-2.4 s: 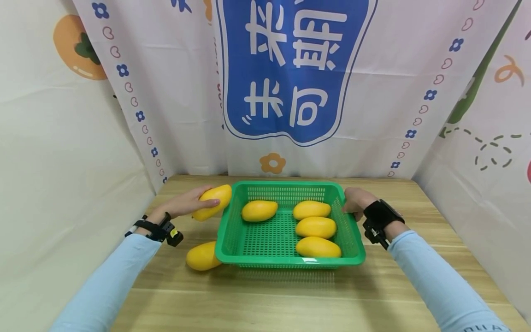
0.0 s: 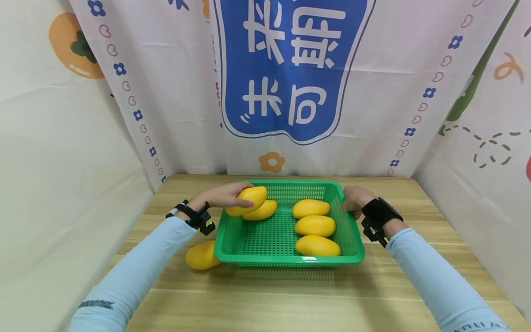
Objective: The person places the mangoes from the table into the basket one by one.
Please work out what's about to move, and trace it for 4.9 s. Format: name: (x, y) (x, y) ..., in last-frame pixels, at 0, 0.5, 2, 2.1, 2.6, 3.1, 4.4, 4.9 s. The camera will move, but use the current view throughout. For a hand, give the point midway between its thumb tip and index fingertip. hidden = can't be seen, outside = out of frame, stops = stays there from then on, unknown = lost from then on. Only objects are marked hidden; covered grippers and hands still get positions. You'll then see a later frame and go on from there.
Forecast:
yellow mango: (246, 201) (253, 205) (260, 215) (259, 217) (259, 221) (260, 225) stops
left hand: (248, 197) (254, 201) (261, 214) (261, 215) (260, 219) (260, 224) (259, 224) (261, 212)

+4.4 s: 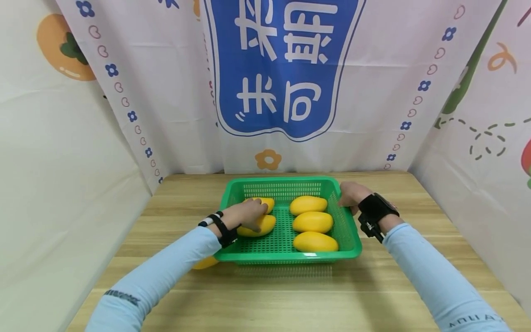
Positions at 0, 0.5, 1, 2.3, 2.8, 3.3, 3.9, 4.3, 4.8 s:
left hand: (256, 222) (257, 210) (254, 202) (233, 195) (226, 194) (221, 195) (212, 201) (209, 207) (210, 217)

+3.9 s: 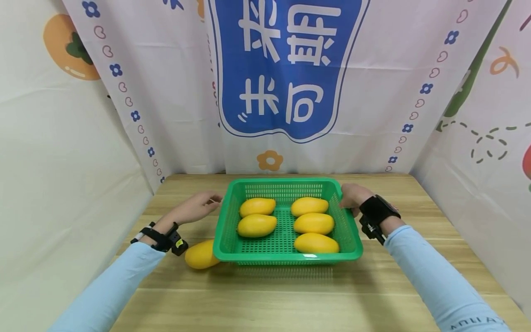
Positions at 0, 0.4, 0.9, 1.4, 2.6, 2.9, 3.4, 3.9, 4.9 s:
left hand: (214, 201) (211, 207) (211, 217) (211, 228) (210, 249) (210, 249) (210, 252) (210, 256) (203, 250)

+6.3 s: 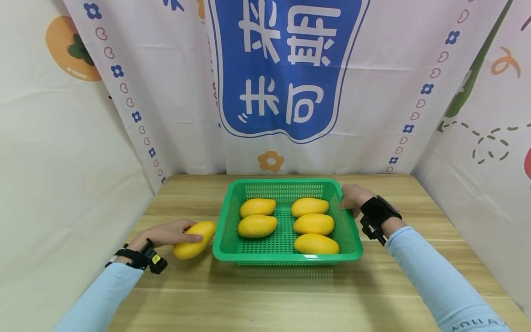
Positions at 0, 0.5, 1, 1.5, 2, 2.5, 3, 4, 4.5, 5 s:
yellow mango: (194, 240) (194, 238) (194, 234) (194, 231) (196, 227) (202, 222) (216, 215) (234, 211) (240, 212) (246, 217)
left hand: (197, 237) (195, 235) (193, 230) (193, 229) (195, 223) (202, 218) (215, 213) (234, 211) (241, 212) (247, 214)

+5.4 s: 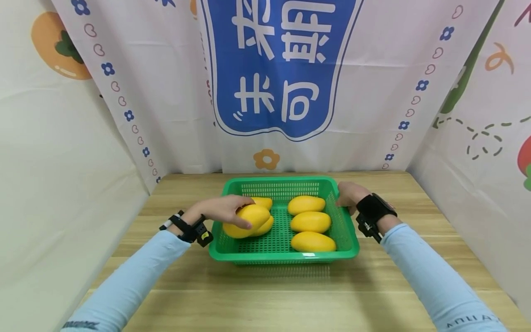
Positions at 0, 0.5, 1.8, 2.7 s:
yellow mango: (246, 221) (250, 226) (250, 238) (252, 242)
left hand: (247, 218) (252, 225) (250, 237) (251, 243)

